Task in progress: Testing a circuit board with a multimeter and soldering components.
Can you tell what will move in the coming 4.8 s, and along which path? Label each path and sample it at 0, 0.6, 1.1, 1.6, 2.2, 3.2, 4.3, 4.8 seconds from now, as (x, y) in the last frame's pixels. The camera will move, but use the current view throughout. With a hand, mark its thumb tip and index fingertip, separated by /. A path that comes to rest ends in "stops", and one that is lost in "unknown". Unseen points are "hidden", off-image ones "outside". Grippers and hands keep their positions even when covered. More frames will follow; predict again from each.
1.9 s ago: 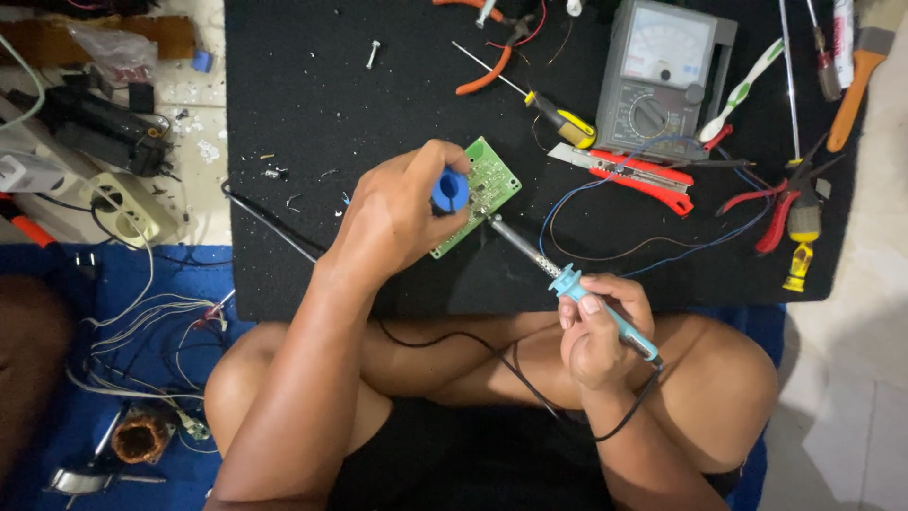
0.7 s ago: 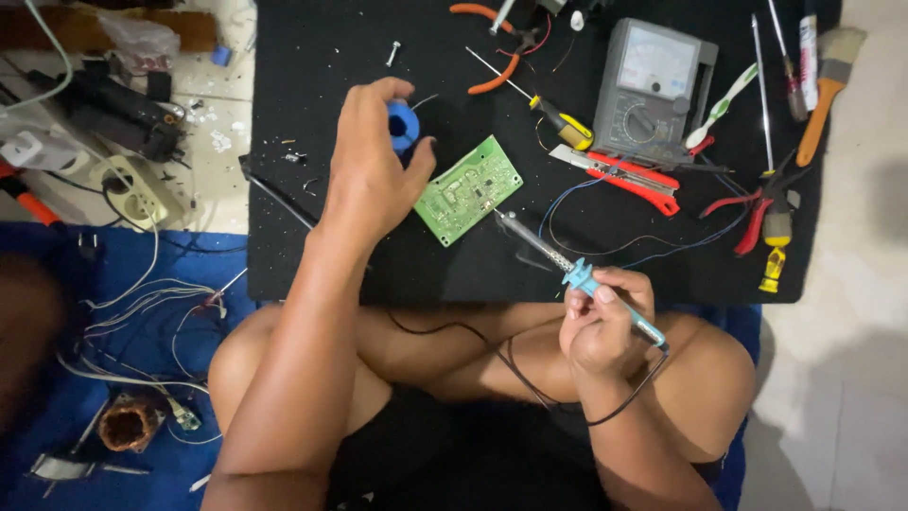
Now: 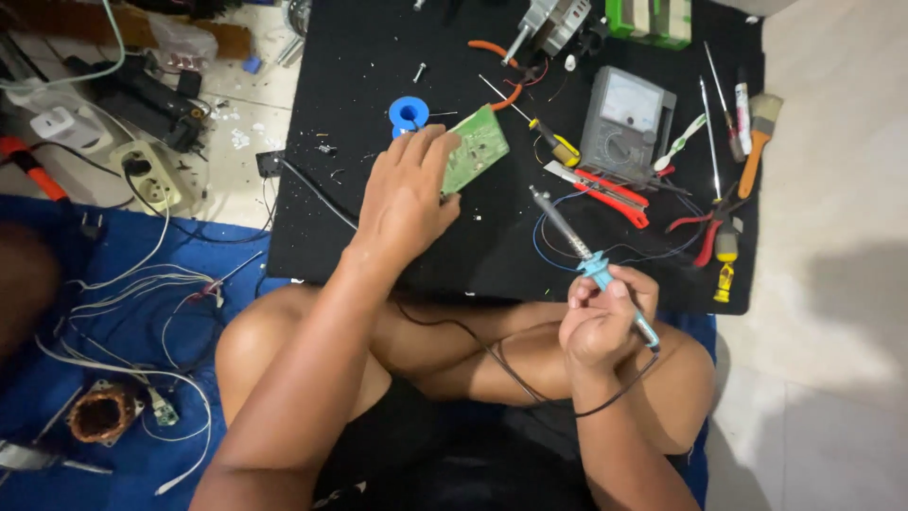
light blue soldering iron: (594, 267) (588, 261) (585, 245) (578, 241) (578, 235) (587, 228) (566, 242) (561, 242)
blue solder spool: (409, 115) (409, 115) (409, 115) (409, 115) (415, 117) (493, 196) (462, 148) (456, 145)
green circuit board: (465, 152) (468, 151) (474, 149) (477, 153) (477, 153) (477, 153) (491, 162) (487, 172)
left hand: (449, 204)/(455, 138) (458, 178)/(459, 138) (453, 189)/(469, 125) (436, 144)/(442, 83) (442, 106)/(429, 85) (507, 219)/(514, 178) (487, 155)/(473, 109) (479, 145)/(463, 106)
right hand: (622, 282)/(616, 271) (601, 270)/(603, 270) (606, 266)/(608, 250) (597, 259)/(598, 244) (596, 258)/(598, 239) (548, 250)/(586, 245) (578, 257)/(584, 244) (574, 261)/(578, 247)

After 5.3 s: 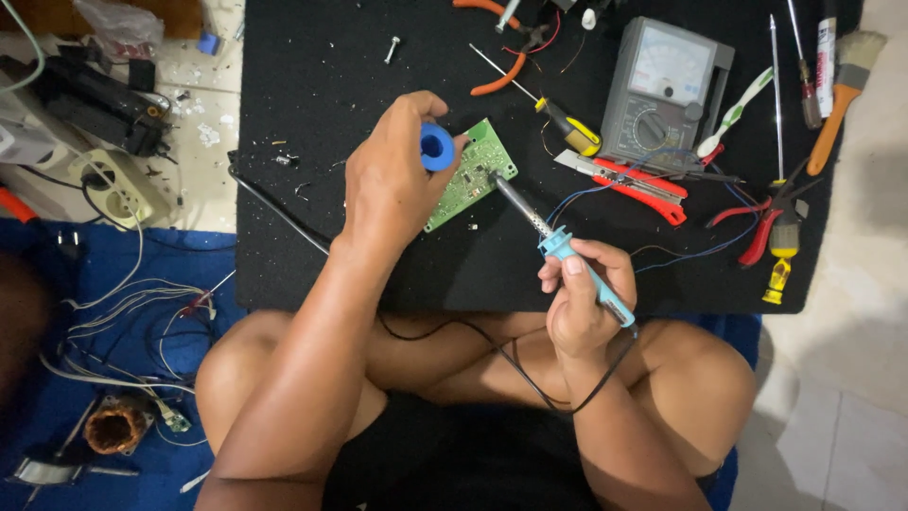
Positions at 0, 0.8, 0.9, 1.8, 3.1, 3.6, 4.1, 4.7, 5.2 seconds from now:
left hand: (458, 142)/(433, 104) (464, 155)/(438, 106) (458, 157)/(437, 110) (459, 160)/(435, 114) (461, 159)/(443, 120) stops

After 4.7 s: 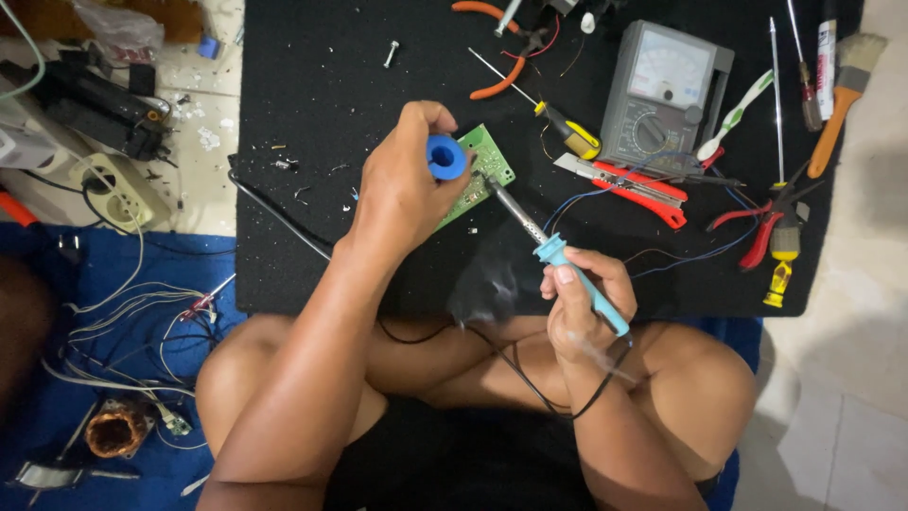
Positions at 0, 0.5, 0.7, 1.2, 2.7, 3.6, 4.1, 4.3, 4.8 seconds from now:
blue solder spool: (444, 158) (447, 158) (448, 160) (452, 163) (377, 113) stops
left hand: (468, 161)/(446, 124) (467, 162)/(450, 127) (468, 165)/(452, 128) (468, 168)/(455, 132) (454, 223)/(457, 128) (450, 225)/(455, 137) stops

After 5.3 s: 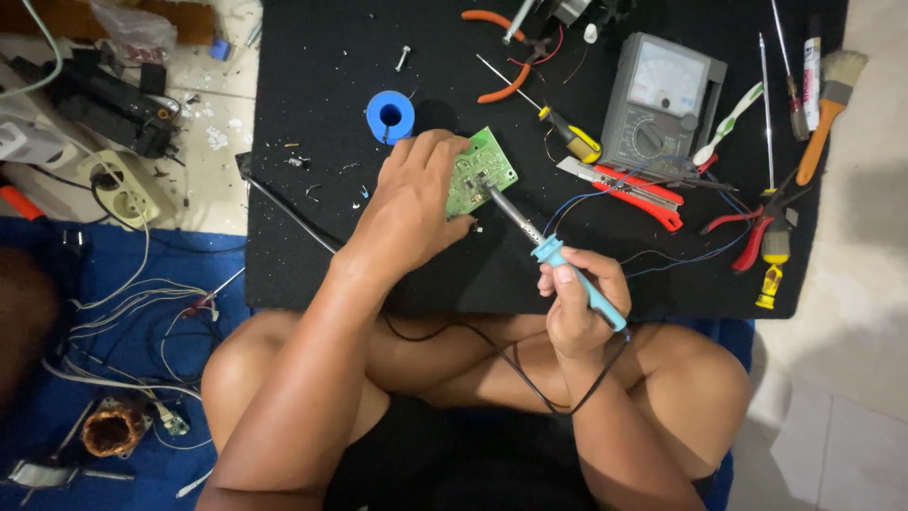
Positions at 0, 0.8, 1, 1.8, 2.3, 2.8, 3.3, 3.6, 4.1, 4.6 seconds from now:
blue solder spool: (390, 116) (390, 116) (390, 116) (390, 116) (390, 116) (390, 116) (390, 116) (399, 106) (435, 146) (458, 169)
left hand: (461, 228)/(465, 143) (461, 231)/(465, 144) (461, 230)/(464, 145) (464, 230)/(465, 144) (454, 222)/(467, 143) (452, 218)/(466, 142) (404, 156)/(392, 79) (398, 136)/(397, 81) (441, 173)/(453, 122) (463, 191)/(468, 140)

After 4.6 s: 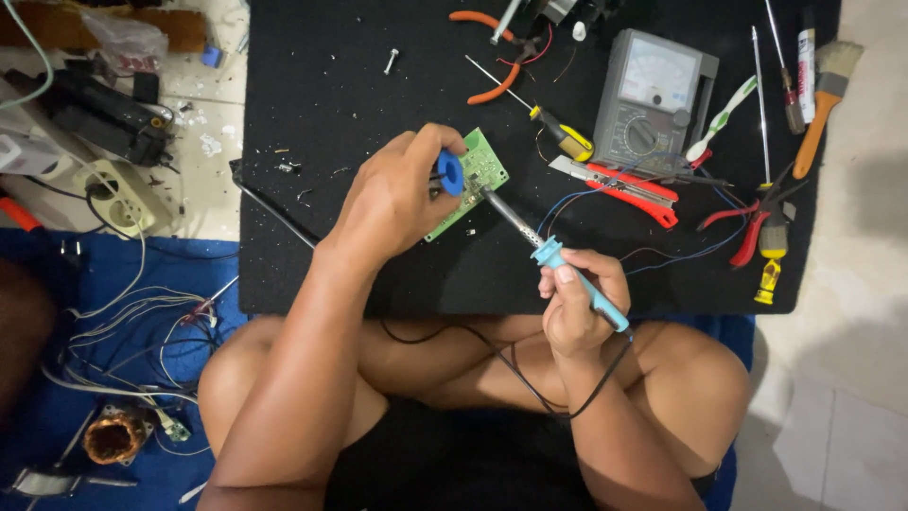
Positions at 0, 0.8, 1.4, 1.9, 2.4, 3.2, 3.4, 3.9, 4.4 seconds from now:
blue solder spool: (447, 173) (451, 177) (405, 134) (380, 124) (370, 121) stops
left hand: (453, 196)/(455, 144) (456, 192)/(458, 149) (417, 147)/(408, 105) (403, 141)/(388, 95) (438, 171)/(456, 155) (447, 228)/(454, 143) stops

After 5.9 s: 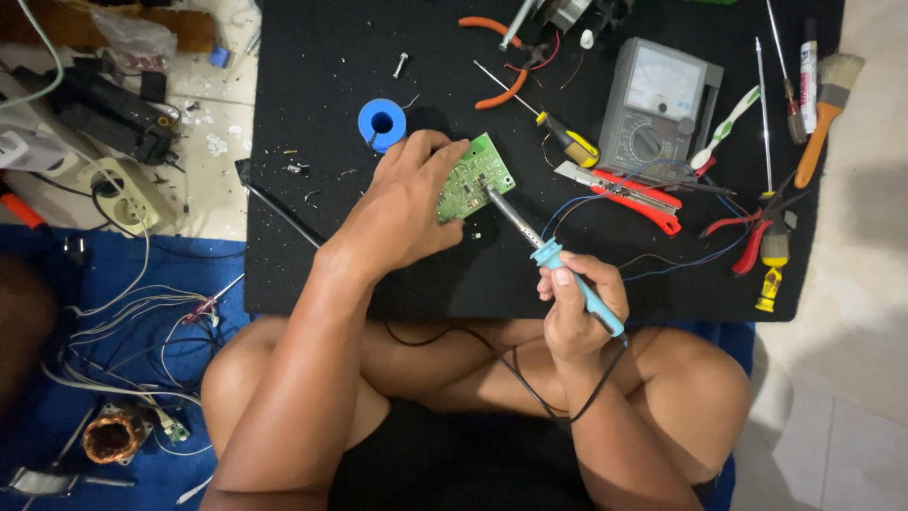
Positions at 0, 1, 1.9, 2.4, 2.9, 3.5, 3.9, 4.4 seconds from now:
light blue soldering iron: (548, 255) (560, 248) (590, 243) (605, 280) (606, 247) (589, 264) (570, 261) (562, 257)
green circuit board: (467, 182) (467, 181) (459, 159) (303, 98) (386, 115) (470, 177) stops
left hand: (454, 228)/(464, 145) (453, 229)/(465, 146) (432, 198)/(457, 125) (353, 145)/(241, 69) (399, 177)/(350, 73) (453, 228)/(464, 138) (458, 226)/(462, 143) (456, 224)/(459, 145)
right hand: (563, 268)/(561, 259) (573, 263)/(574, 254) (602, 259)/(607, 246) (615, 312)/(630, 300) (621, 275)/(633, 265) (607, 280)/(607, 273) (585, 274)/(586, 266) (576, 268)/(576, 260)

